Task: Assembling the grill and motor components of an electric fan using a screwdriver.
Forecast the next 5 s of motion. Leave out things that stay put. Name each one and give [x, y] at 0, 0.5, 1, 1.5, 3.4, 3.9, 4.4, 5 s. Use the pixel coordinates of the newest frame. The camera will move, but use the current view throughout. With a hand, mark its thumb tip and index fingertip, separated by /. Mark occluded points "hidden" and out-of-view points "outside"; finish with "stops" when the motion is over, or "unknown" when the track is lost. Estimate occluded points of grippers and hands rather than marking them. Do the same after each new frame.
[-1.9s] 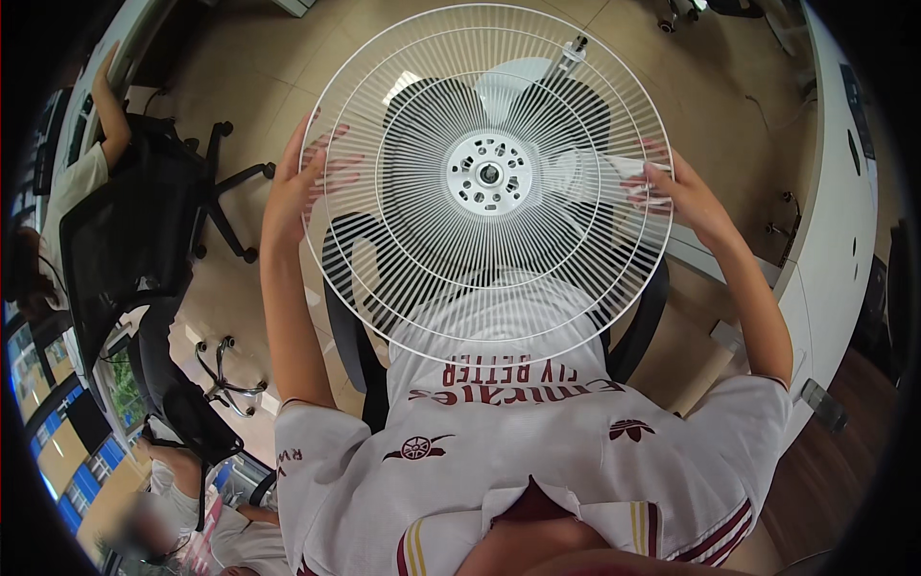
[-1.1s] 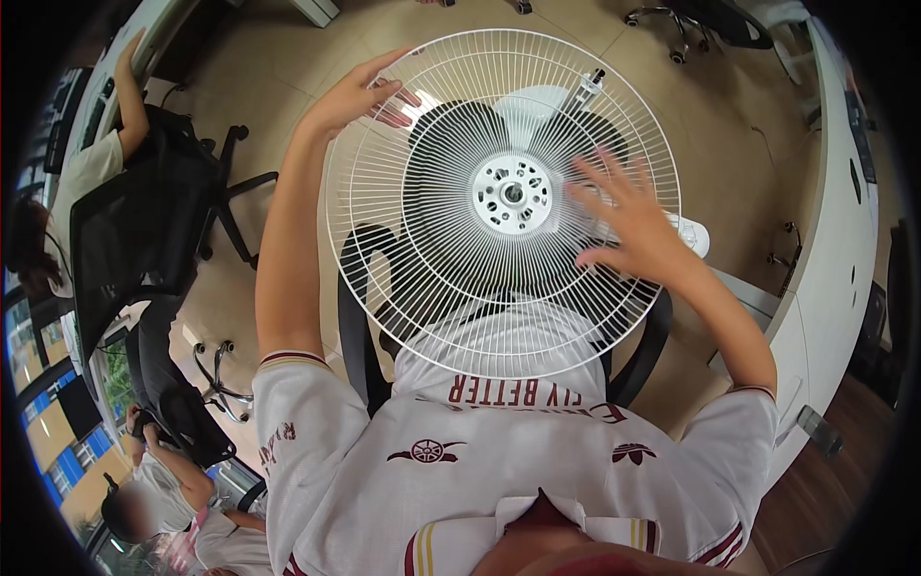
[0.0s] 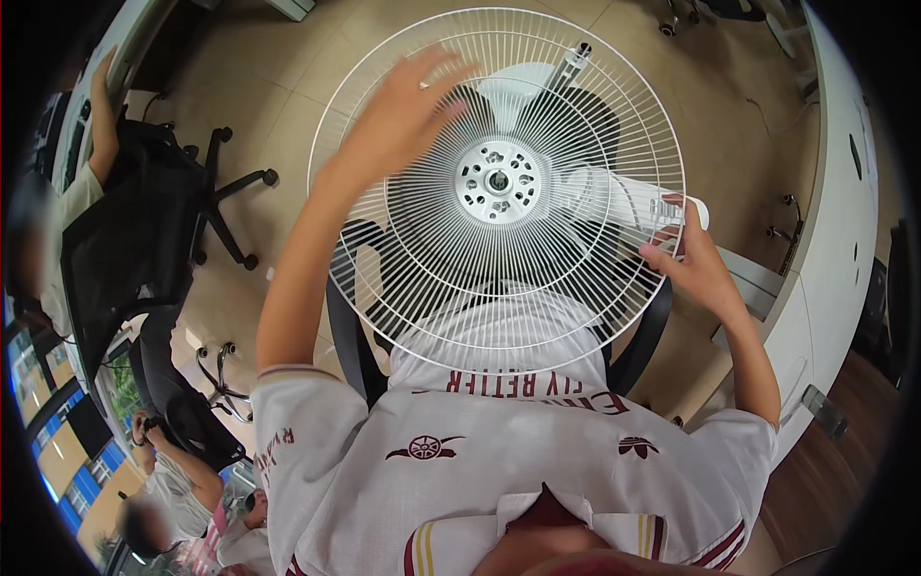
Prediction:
white wire fan grill on motor body: [498, 181] [499, 179] [506, 176] [495, 172] [578, 191] [577, 193] [594, 195] [623, 218]
white plastic lock nut: hidden hidden hidden hidden hidden hidden outside [508, 569]
right hand: [645, 248]/[662, 202] [651, 238]/[682, 212] [556, 200]/[518, 144] [547, 204]/[514, 151] [772, 437]/[783, 431] [757, 465]/[767, 460] outside [496, 563]/outside

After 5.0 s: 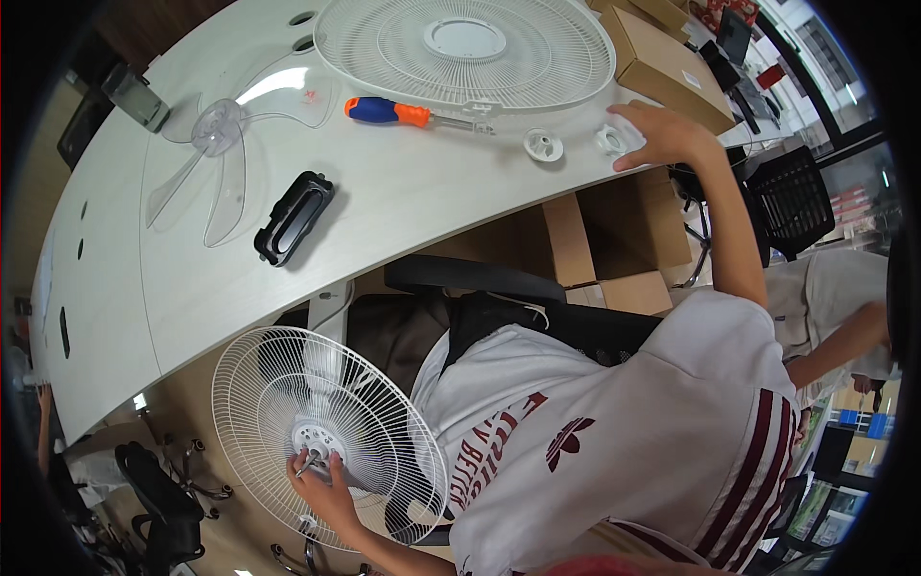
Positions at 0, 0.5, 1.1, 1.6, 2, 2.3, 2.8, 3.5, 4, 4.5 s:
white wire fan grill on motor body: [322, 435] [327, 445] [350, 485] [361, 497] stops
white plastic lock nut: [616, 140] [413, 351] [334, 511] [349, 505] [359, 495] stops
left hand: [334, 458]/[305, 455] [341, 456]/[309, 460] [364, 478]/[342, 498] [380, 484]/[346, 520] [385, 484]/[353, 518] [385, 486]/[360, 513] [377, 492]/[361, 511] [388, 482]/[352, 517] [380, 485]/[359, 508] [377, 484]/[359, 504]
right hand: [624, 162]/[612, 113] [456, 366]/[390, 346] [347, 506]/[321, 527] [359, 497]/[334, 528] [369, 487]/[342, 524] [372, 487]/[343, 521] [365, 486]/[338, 521] [318, 504]/[320, 496] [367, 484]/[349, 499] [363, 485]/[346, 500]

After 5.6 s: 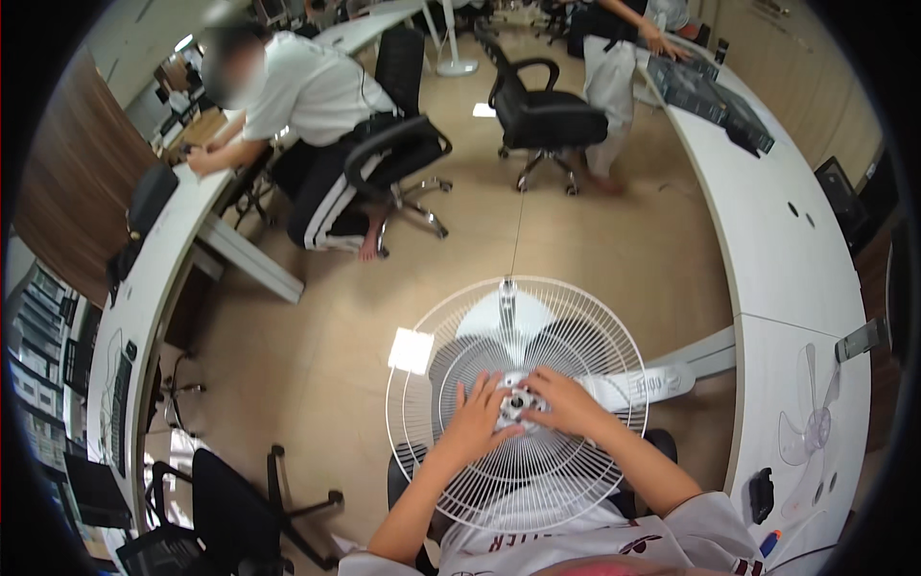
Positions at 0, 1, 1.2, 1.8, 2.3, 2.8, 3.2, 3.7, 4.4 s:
white wire fan grill on motor body: [515, 402] [515, 398] [511, 401] [489, 409] [499, 404] [508, 399] [542, 395] [556, 395] [502, 403]
white plastic lock nut: [517, 402] [520, 395] [515, 397] [492, 405] [482, 409] [510, 397] [547, 390] [562, 393] [506, 399]
left hand: [521, 428]/[507, 389] [512, 407]/[506, 385] [509, 408]/[501, 385] [486, 417]/[476, 393] unknown
right hand: [525, 416]/[523, 388] [523, 414]/[521, 382] [517, 418]/[517, 388] [494, 420]/[492, 394] [483, 418]/[485, 398] [509, 409]/[514, 384] [542, 408]/[552, 382] [552, 406]/[567, 375] [506, 416]/[512, 386]

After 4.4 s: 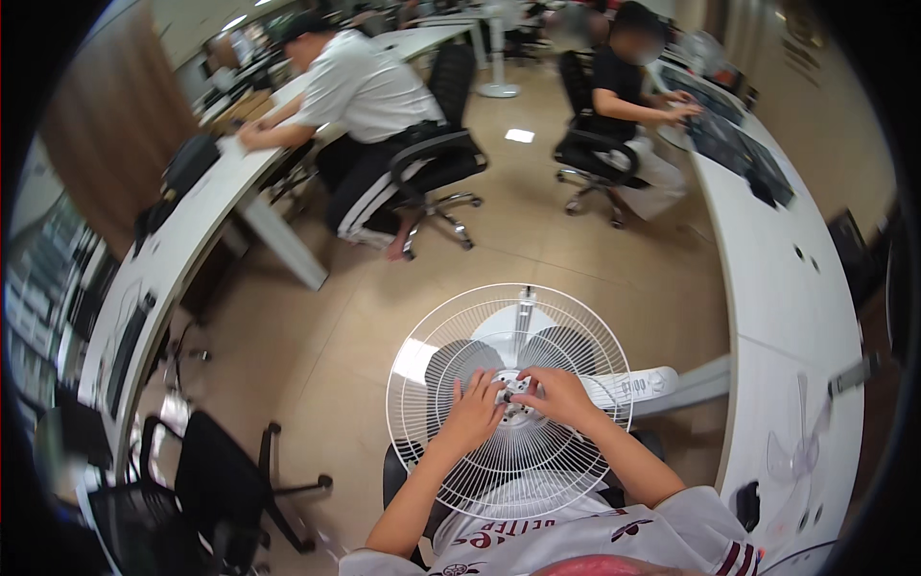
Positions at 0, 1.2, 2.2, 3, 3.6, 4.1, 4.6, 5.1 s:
white wire fan grill on motor body: [509, 396] [473, 415] [511, 403] [478, 413] [483, 412] stops
white plastic lock nut: [514, 392] [476, 405] [511, 398] [511, 398] [483, 405] stops
left hand: [502, 408]/[499, 384] [476, 425]/[460, 404] [514, 423]/[494, 381] [490, 433]/[457, 395] unknown
right hand: [513, 406]/[521, 381] [482, 420]/[474, 384] [525, 375]/[526, 373] [483, 391]/[480, 389] [489, 423]/[474, 386] [489, 425]/[472, 391] [492, 427]/[471, 391] [486, 428]/[479, 394]

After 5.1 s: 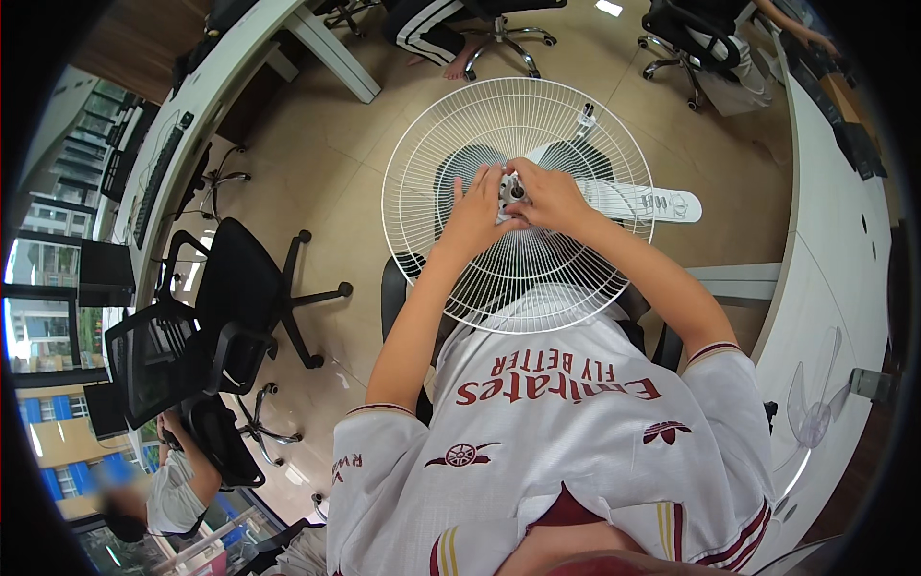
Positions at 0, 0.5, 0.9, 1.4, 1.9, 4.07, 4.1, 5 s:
white wire fan grill on motor body: [517, 197] [533, 198] [566, 191] [613, 207] [626, 218] [580, 195] stops
white plastic lock nut: [517, 190] [532, 192] [550, 176] [590, 181] [617, 195] [586, 200] stops
left hand: [524, 229]/[498, 168] [536, 229]/[519, 163] [543, 213]/[557, 158] [587, 208]/[615, 152] [600, 221]/[634, 165] [478, 134]/[486, 133] stops
right hand: [510, 212]/[509, 172] [533, 213]/[524, 168] [544, 194]/[552, 160] [589, 208]/[599, 185] [601, 218]/[622, 188] [589, 212]/[580, 183] [588, 212]/[580, 183] [581, 214]/[588, 181]

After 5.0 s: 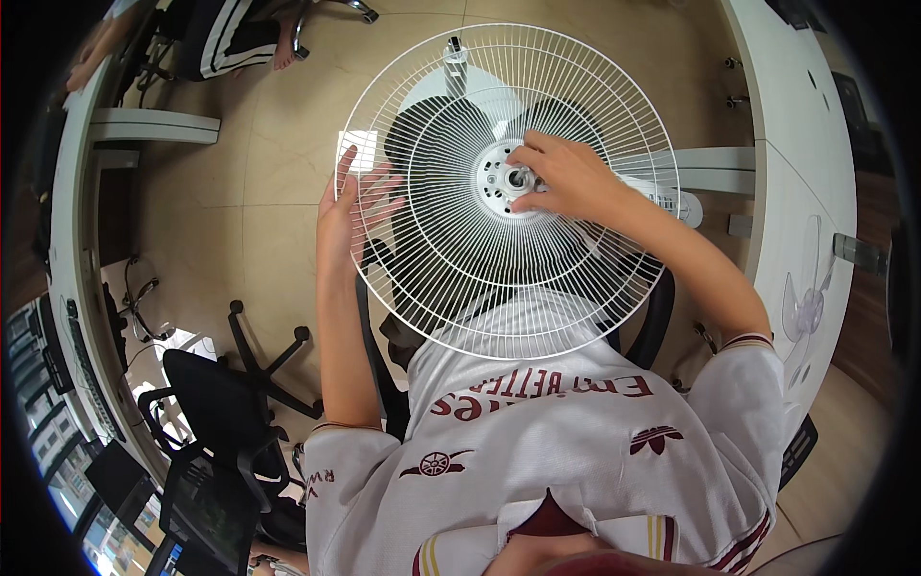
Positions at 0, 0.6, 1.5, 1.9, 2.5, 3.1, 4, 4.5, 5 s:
white plastic lock nut: [518, 179] [516, 182] [516, 180] [516, 181] [515, 180] [514, 183] [541, 179] stops
clear plastic fan blade: [810, 308] [810, 308] [810, 308] [810, 308] [810, 308] [810, 308] [810, 308] [802, 294] [816, 266]
left hand: [353, 170]/[358, 151] [354, 172]/[359, 155] [354, 173]/[356, 156] [352, 176]/[356, 158] [351, 176]/[355, 159] [351, 179]/[355, 162] [366, 141]/[368, 121] [395, 122]/[398, 103] [378, 144]/[375, 126]
right hand: [522, 209]/[515, 163] [535, 191]/[499, 176] [533, 213]/[500, 174] [515, 210]/[507, 162] [516, 202]/[500, 164] [517, 206]/[502, 167] [803, 231]/[813, 218] [792, 302]/[813, 290] [798, 271]/[824, 249]

